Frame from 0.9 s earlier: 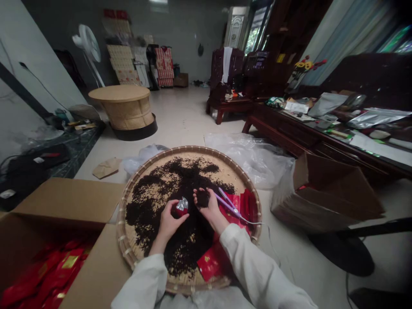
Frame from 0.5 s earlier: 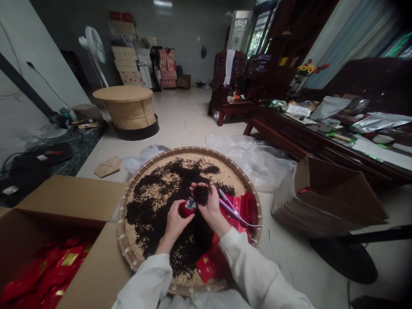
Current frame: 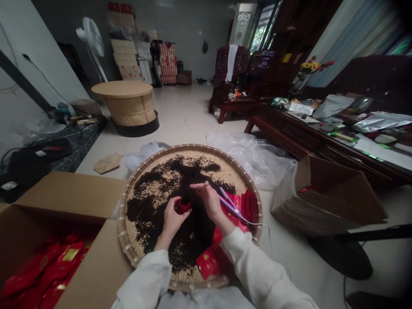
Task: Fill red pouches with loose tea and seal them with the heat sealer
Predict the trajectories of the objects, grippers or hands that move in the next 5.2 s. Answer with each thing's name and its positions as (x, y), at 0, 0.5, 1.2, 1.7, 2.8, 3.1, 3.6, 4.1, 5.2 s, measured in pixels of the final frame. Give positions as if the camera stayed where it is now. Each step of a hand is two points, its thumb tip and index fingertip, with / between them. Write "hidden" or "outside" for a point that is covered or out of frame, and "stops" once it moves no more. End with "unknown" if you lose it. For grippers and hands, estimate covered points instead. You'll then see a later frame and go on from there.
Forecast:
red tea pouch with gold label: (182, 207) (177, 207) (181, 207) (181, 207) (196, 216) (194, 213) (187, 218) stops
left hand: (188, 209)/(181, 199) (183, 207)/(174, 198) (187, 210)/(180, 199) (186, 210)/(180, 199) (197, 225)/(198, 217) (188, 209)/(190, 204) (193, 215)/(190, 208) (187, 208)/(186, 207) (195, 216)/(195, 210)
right hand: (205, 182)/(190, 188) (195, 223)/(188, 205) (194, 203)/(189, 193) (189, 205)/(180, 196) (197, 198)/(198, 203) (200, 195)/(202, 199) (203, 194)/(198, 196) (193, 206)/(191, 204) (217, 201)/(220, 189)

